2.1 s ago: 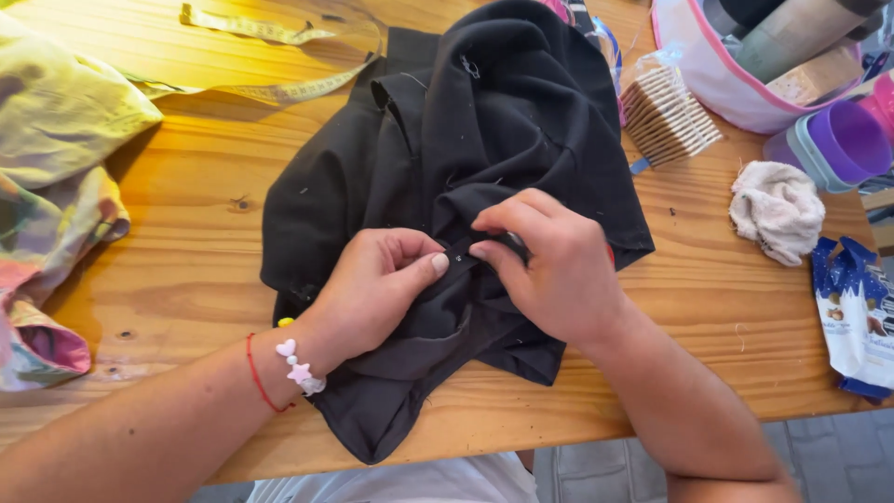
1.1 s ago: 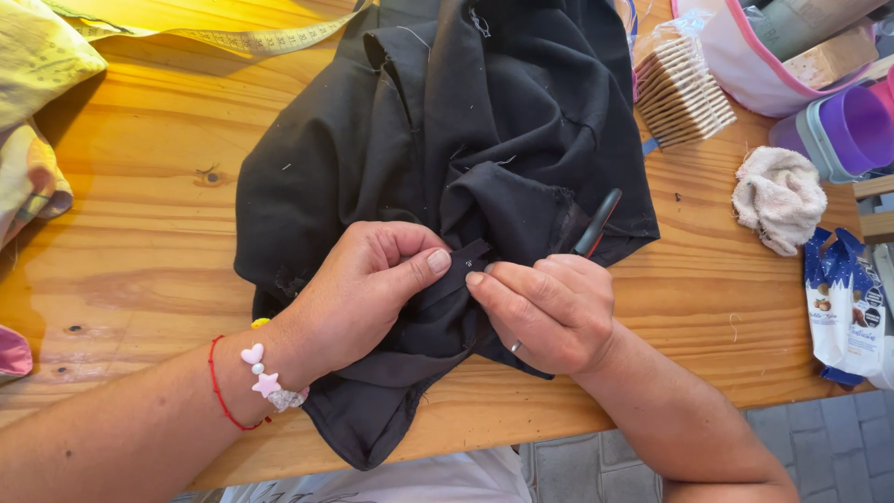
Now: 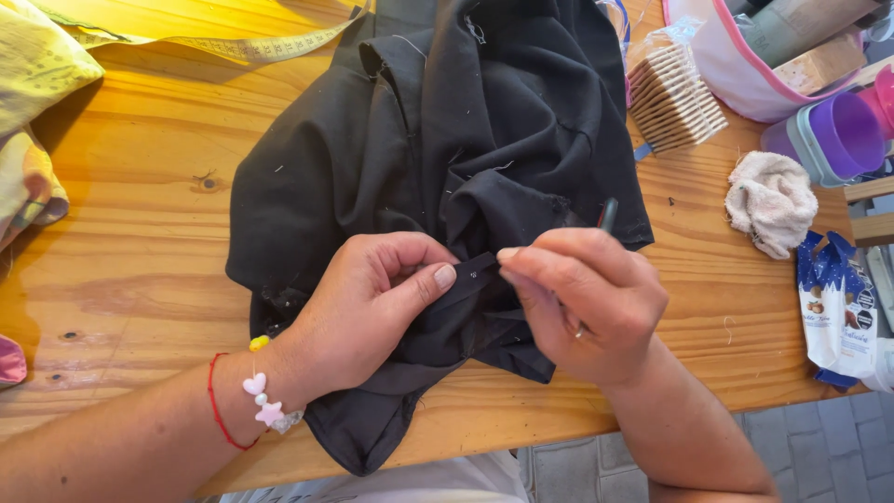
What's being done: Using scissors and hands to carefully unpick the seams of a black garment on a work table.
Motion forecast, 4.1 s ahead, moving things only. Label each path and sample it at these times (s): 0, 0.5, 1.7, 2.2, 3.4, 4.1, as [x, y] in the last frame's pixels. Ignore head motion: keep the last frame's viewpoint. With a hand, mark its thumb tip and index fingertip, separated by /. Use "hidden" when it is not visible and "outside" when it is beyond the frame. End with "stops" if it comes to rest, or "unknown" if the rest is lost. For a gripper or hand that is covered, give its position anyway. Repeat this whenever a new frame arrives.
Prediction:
scissors with red and black handles: [602, 235] [586, 258] hidden [608, 260] [579, 262] [628, 259]
left hand: [448, 265]/[465, 277] [459, 288]/[470, 295] [450, 296]/[452, 273] [469, 293]/[478, 285] [457, 286]/[462, 299] [472, 301]/[450, 250]
right hand: [514, 259]/[510, 265] [481, 272]/[486, 282] [500, 255]/[494, 255] [507, 310]/[486, 294] [504, 306]/[465, 300] [551, 288]/[546, 278]

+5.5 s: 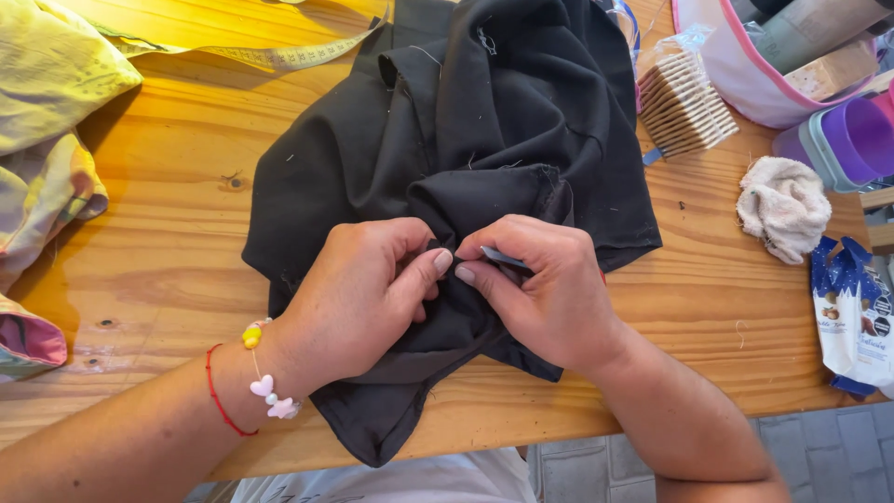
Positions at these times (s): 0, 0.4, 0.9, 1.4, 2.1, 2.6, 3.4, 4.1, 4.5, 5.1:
scissors with red and black handles: [524, 264] [522, 259] [519, 268] [520, 269] [528, 260] [536, 265] [644, 267] [645, 273] [647, 277] [653, 283]
left hand: [443, 255]/[415, 292] [441, 264]/[434, 294] [434, 269]/[396, 297] [443, 271]/[433, 306] [457, 270]/[420, 299] [453, 257]/[455, 266] [461, 258]/[446, 279] [472, 262]/[461, 279] stops
right hand: [462, 262]/[463, 264] [471, 260]/[477, 265] [462, 267]/[466, 271] [463, 267]/[471, 272] [469, 262]/[479, 270] [460, 266]/[460, 251] [521, 266]/[522, 282] [502, 266]/[539, 278] [503, 267]/[539, 276] [500, 266]/[523, 285]

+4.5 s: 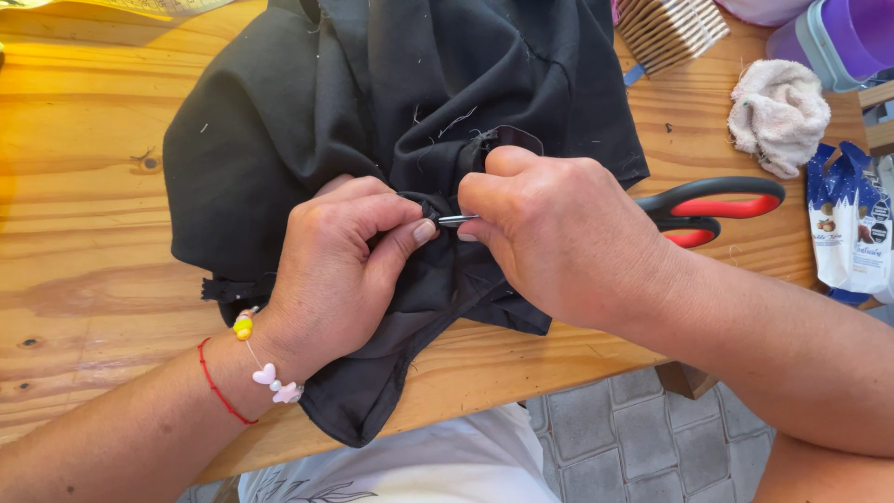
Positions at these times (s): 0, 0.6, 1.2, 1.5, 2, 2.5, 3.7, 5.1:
black garment: [397, 154] [396, 153] [400, 150] [401, 150] [400, 148] [403, 148] [417, 146] [418, 150]
scissors with red and black handles: [629, 214] [634, 219] [509, 212] [500, 217] [510, 216] [560, 240] [545, 237] [619, 220]
left hand: [433, 221]/[422, 240] [433, 222]/[423, 242] [428, 227]/[429, 236] [425, 229]/[422, 244] [421, 238]/[413, 264] [423, 248]/[408, 278] [444, 262]/[390, 299] [439, 247]/[450, 278]
right hand: [470, 221]/[509, 227] [465, 221]/[492, 239] [447, 244]/[453, 211] [444, 227]/[461, 230] [453, 226]/[471, 227] [439, 272]/[483, 246] [437, 275]/[476, 274] [535, 228]/[490, 204]

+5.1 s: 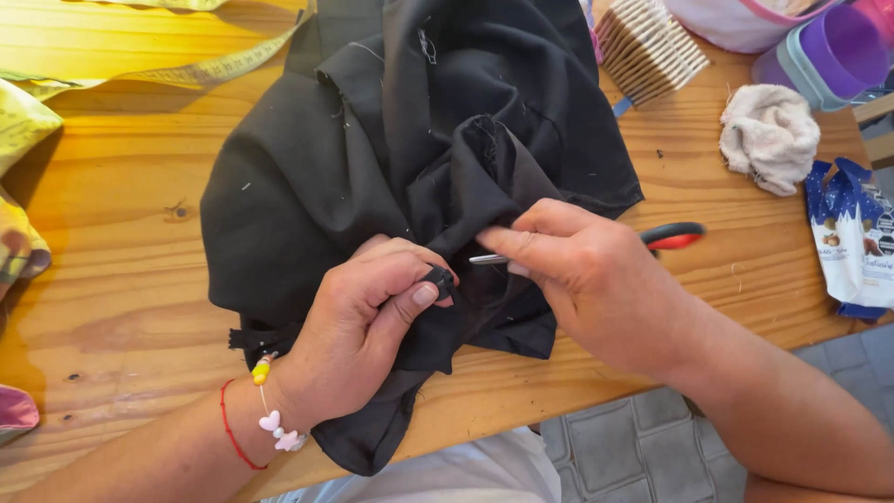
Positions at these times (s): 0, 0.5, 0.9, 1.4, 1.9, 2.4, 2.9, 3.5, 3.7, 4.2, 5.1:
scissors with red and black handles: [601, 247] [625, 278] [637, 279] [638, 281] [636, 282] [642, 282] [643, 286] [637, 251] [519, 270] [563, 267] [550, 267]
left hand: [433, 279]/[446, 307] [438, 280]/[445, 303] [439, 281]/[441, 302] [441, 281]/[438, 302] [442, 280]/[438, 301] [443, 281]/[430, 306] [443, 283]/[429, 308] [437, 282]/[443, 303] [435, 285]/[432, 307] [432, 297]/[388, 333] [439, 285]/[425, 317]
right hand: [523, 257]/[481, 237] [491, 279]/[514, 293] [484, 282]/[481, 268] [497, 271]/[498, 288] [505, 272]/[501, 289] [489, 267]/[484, 269] [477, 259]/[489, 286] [488, 239]/[507, 250] [465, 291]/[459, 261] [516, 296]/[497, 301] [467, 280]/[486, 291]

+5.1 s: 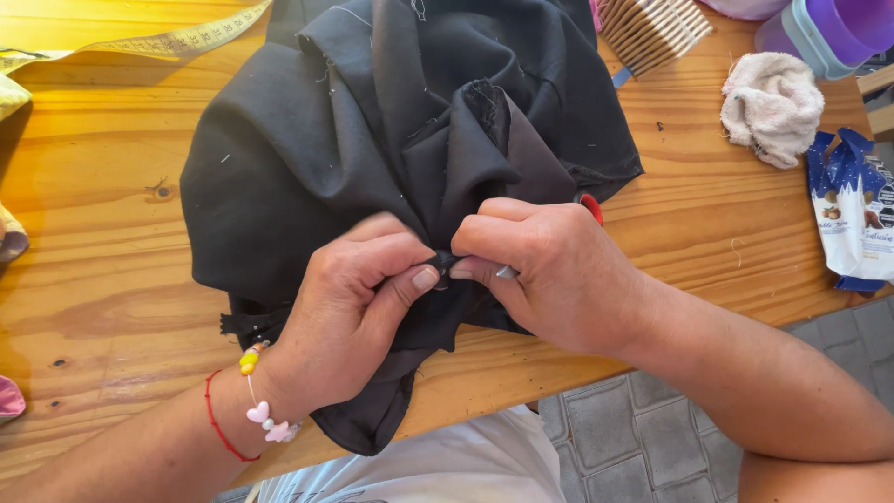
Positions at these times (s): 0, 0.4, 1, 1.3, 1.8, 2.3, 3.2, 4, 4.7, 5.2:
scissors with red and black handles: [548, 243] [567, 254] [641, 263] [662, 266] [659, 266] [666, 272] [550, 254] [587, 253] [659, 255] [642, 266]
left hand: [433, 263]/[420, 297] [433, 263]/[441, 280] [441, 273]/[443, 285] [440, 273]/[442, 285] [438, 275]/[443, 286] [437, 277]/[442, 293] [445, 292]/[439, 307] [436, 275]/[445, 294] [446, 282]/[446, 298] [445, 286]/[448, 302]
right hand: [462, 258]/[482, 269] [544, 263]/[478, 213] [503, 260]/[528, 277] [487, 271]/[500, 257] [476, 270]/[507, 277] [502, 259]/[506, 283] [475, 276]/[485, 282] [552, 280]/[495, 206] [517, 270]/[530, 291] [500, 279]/[523, 286]

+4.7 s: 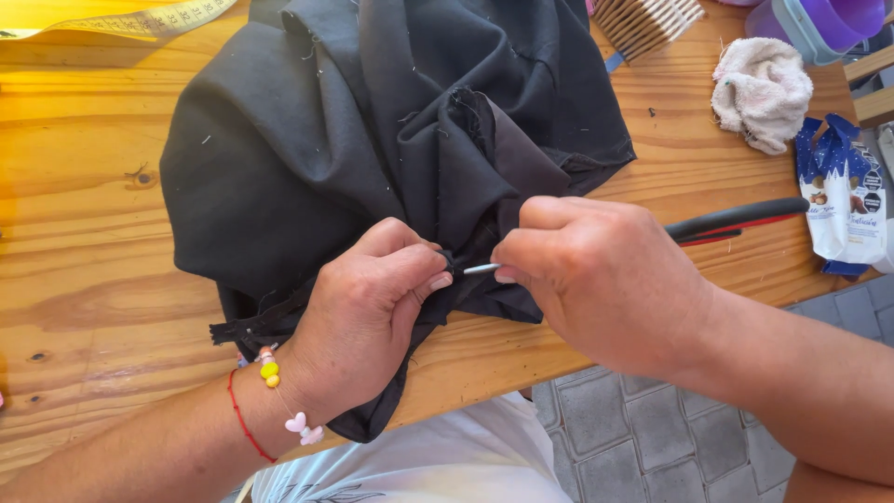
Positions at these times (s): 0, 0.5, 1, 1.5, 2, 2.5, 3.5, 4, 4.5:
scissors with red and black handles: [654, 238] [636, 250] [646, 254] [651, 249] [644, 256] [597, 244] [540, 260] [543, 249] [591, 205]
left hand: [440, 268]/[439, 285] [439, 273]/[442, 289] [437, 274]/[439, 293] [434, 277]/[439, 295] [435, 272]/[434, 297] [433, 267]/[429, 288] [418, 298]/[419, 323] [436, 288]/[426, 328] [385, 324]/[393, 345]
right hand: [511, 256]/[524, 276] [493, 265]/[517, 272] [493, 266]/[523, 275] [491, 267]/[525, 277] [497, 251]/[506, 289] [479, 268]/[478, 231] [474, 273]/[458, 273] [452, 298]/[469, 262] [467, 287]/[490, 302]

